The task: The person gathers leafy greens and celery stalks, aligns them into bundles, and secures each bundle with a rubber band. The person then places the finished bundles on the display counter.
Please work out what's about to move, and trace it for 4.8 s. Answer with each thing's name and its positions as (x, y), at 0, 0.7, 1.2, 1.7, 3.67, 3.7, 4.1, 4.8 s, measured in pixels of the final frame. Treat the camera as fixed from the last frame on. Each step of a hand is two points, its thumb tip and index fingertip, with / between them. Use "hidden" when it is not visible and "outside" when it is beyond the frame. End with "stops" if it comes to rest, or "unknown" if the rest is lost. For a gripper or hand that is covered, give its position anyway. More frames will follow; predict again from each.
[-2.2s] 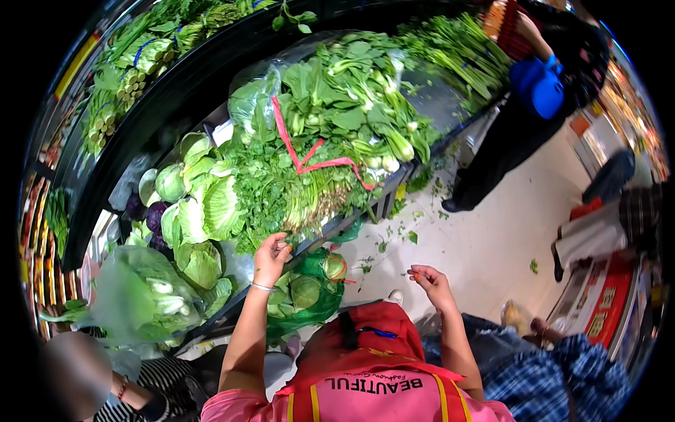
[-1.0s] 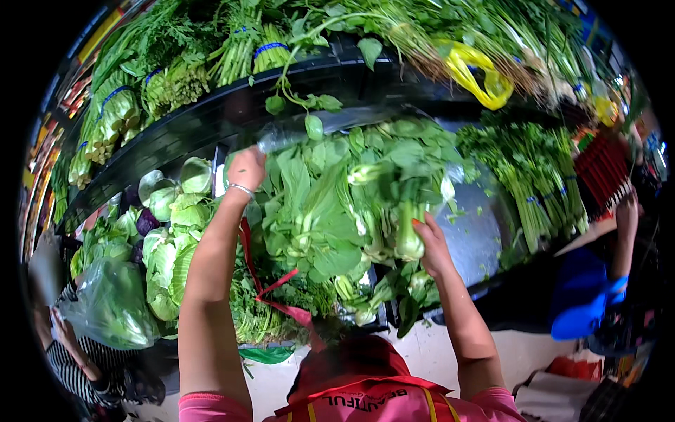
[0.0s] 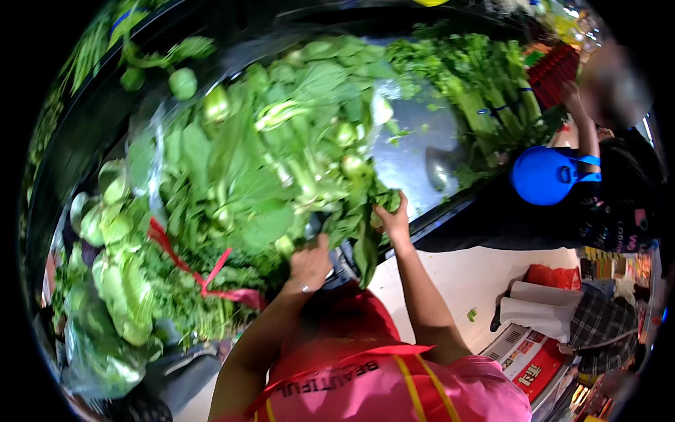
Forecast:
bok choy head: (380, 203) (382, 183) (367, 177) (236, 95) hidden hidden hidden hidden
bok choy head: hidden hidden hidden (286, 253) (299, 251) (298, 255) (297, 263) (274, 190)
bok choy head: hidden hidden hidden hidden (355, 230) (357, 229) (387, 213) (389, 183)
left hand: (327, 263)/(318, 242) (261, 264)/(258, 236) (302, 256)/(307, 248) (217, 129)/(228, 115) (271, 254)/(276, 245) (280, 270)/(283, 266) (286, 261)/(296, 252) (287, 217)/(299, 170)
right hand: (376, 205)/(392, 197) (400, 193)/(403, 181) (383, 188)/(377, 168) (244, 101)/(245, 84) (352, 219)/(361, 211) (355, 220)/(361, 212) (397, 198)/(401, 192) (408, 175)/(401, 178)

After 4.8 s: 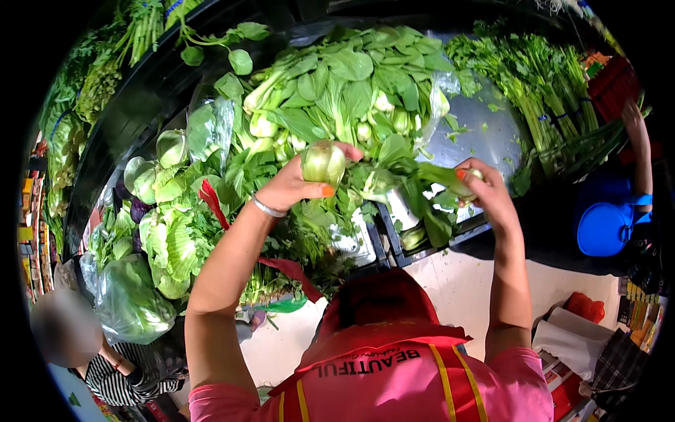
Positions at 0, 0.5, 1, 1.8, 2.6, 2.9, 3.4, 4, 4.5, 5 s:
clear plastic bag of bok choy: (364, 100) (364, 100) (364, 100) (364, 100) (364, 100) (364, 100) (364, 100) (363, 88) (357, 105) (375, 112)
bok choy head: (323, 169) (355, 184) (267, 92) hidden hidden hidden hidden hidden hidden hidden
bok choy head: (443, 179) (383, 167) hidden hidden hidden hidden hidden hidden hidden hidden
bok choy head: (413, 238) (413, 238) (413, 238) (413, 238) (290, 80) (283, 75) stops
left hand: (336, 197)/(354, 155) (351, 169)/(374, 140) (266, 63)/(267, 65) (394, 210)/(393, 193) (302, 128)/(321, 102) (334, 207)/(359, 190) (354, 212)/(375, 190) (309, 140)/(315, 107) (329, 229)/(334, 209) (311, 211)/(310, 195)
right hand: (461, 174)/(455, 176) (394, 152)/(375, 150) (348, 30)/(340, 35) (431, 217)/(454, 193) (449, 183)/(445, 176) (413, 187)/(418, 166) (410, 139)/(404, 147) (407, 88)/(413, 98) (390, 35)/(391, 48) (347, 248)/(343, 236)

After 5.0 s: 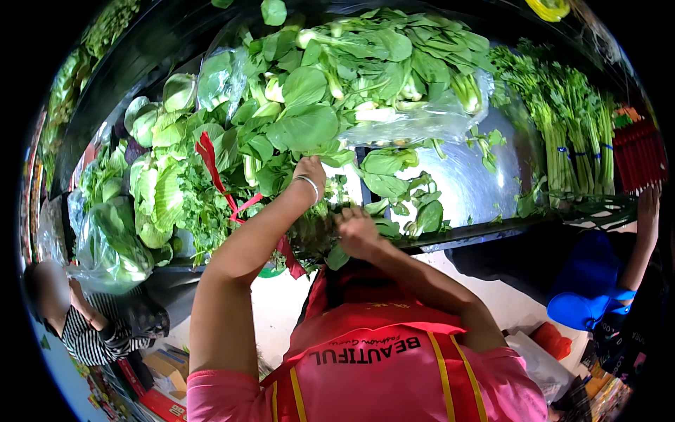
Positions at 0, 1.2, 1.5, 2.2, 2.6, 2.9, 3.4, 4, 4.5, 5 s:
handful of loose green leaves: hidden hidden hidden hidden hidden hidden hidden (416, 218) (432, 212) (447, 205)
left hand: (314, 186)/(315, 169) (311, 197)/(320, 189) (313, 200)/(322, 192) (310, 79)/(310, 66) (351, 249)/(353, 226) (333, 223)/(336, 211) (345, 212)/(336, 199) (391, 256)/(392, 231) (436, 174)/(424, 145) (420, 210)/(421, 187)
right hand: (342, 231)/(341, 217) (406, 157)/(416, 168) (437, 153)/(438, 157) (426, 58)/(445, 43) (393, 195)/(406, 174) (410, 181)/(404, 170) (440, 187)/(437, 177) (429, 230)/(417, 225) (506, 146)/(518, 138) (457, 79)/(459, 66)

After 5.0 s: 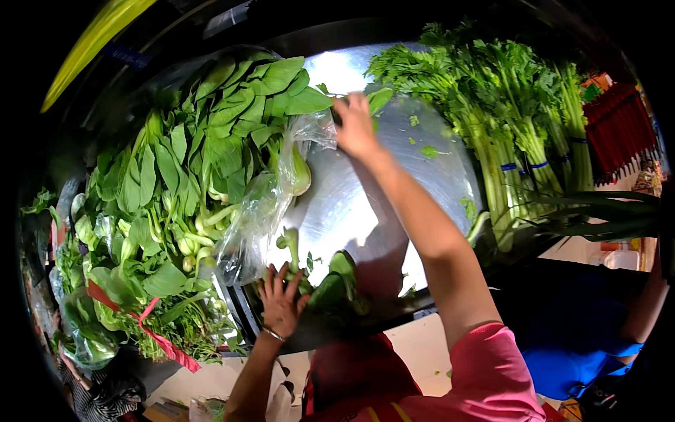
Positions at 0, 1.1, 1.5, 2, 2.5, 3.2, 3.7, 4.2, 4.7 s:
handful of loose green leaves: (332, 287) (332, 287) (314, 290) (326, 310) (307, 290) (274, 292) (151, 344) (153, 397) (147, 414)
left hand: (306, 297)/(302, 272) (301, 299)/(275, 273) (318, 307)/(296, 283) (312, 309)/(309, 282) (318, 310)/(314, 295) (307, 314)/(257, 288) (161, 392)/(154, 386) (173, 405)/(173, 403) outside
right hand: (328, 122)/(329, 102) (432, 233)/(448, 210) (316, 314)/(323, 283) (333, 325)/(319, 293) (316, 300)/(316, 284) (288, 289)/(276, 277) (146, 341)/(143, 333) (150, 395)/(155, 401) (144, 413)/(149, 419)

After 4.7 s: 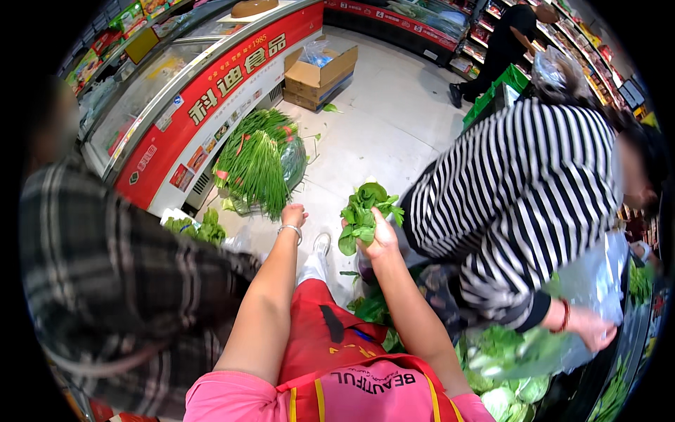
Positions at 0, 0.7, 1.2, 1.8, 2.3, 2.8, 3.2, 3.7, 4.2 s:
blue tape roll: hidden hidden hidden hidden hidden hidden hidden (310, 125) (231, 238)
handful of loose green leaves: (367, 214) (402, 124) (434, 139) hidden hidden hidden hidden hidden hidden
left hand: (302, 207)/(302, 205) (265, 157)/(267, 157) (291, 129)/(289, 134) (373, 80)/(370, 83) (417, 73)/(419, 78) (404, 87)/(405, 87) (374, 107)/(375, 108) (336, 146)/(322, 156) (245, 245)/(239, 248)
right hand: (371, 204)/(356, 198) (407, 124)/(400, 117) (440, 140)/(437, 139) (484, 160)/(484, 159) (436, 98)/(440, 102) (392, 82)/(396, 88) (366, 96)/(368, 101) (289, 114)/(295, 115) (207, 234)/(223, 229)

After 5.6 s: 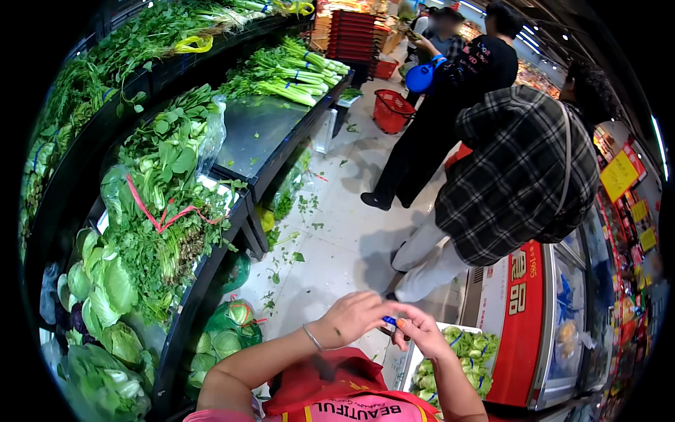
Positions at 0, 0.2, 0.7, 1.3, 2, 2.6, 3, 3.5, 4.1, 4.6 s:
blue tape roll: (391, 324) (401, 287) (392, 216) (367, 154) (395, 164) (416, 230) (418, 213) (413, 205) (412, 183) hidden
light blue utility knife: hidden hidden hidden hidden hidden hidden hidden hidden (412, 165) (424, 175)
left hand: (384, 325)/(387, 314) (396, 283)/(393, 275) (380, 215)/(384, 210) (368, 185)/(362, 181) (387, 185)/(385, 178) (411, 233)/(406, 232) (414, 212)/(409, 211) (409, 206)/(409, 204) (411, 180)/(407, 185) (400, 195)/(397, 198)
right hand: (402, 321)/(389, 307) (418, 283)/(405, 265) (400, 213)/(387, 204) (374, 152)/(369, 155) (401, 146)/(401, 148) (418, 211)/(417, 219) (423, 215)/(421, 222) (430, 201)/(425, 207) (422, 168)/(419, 172) (431, 173)/(426, 176)

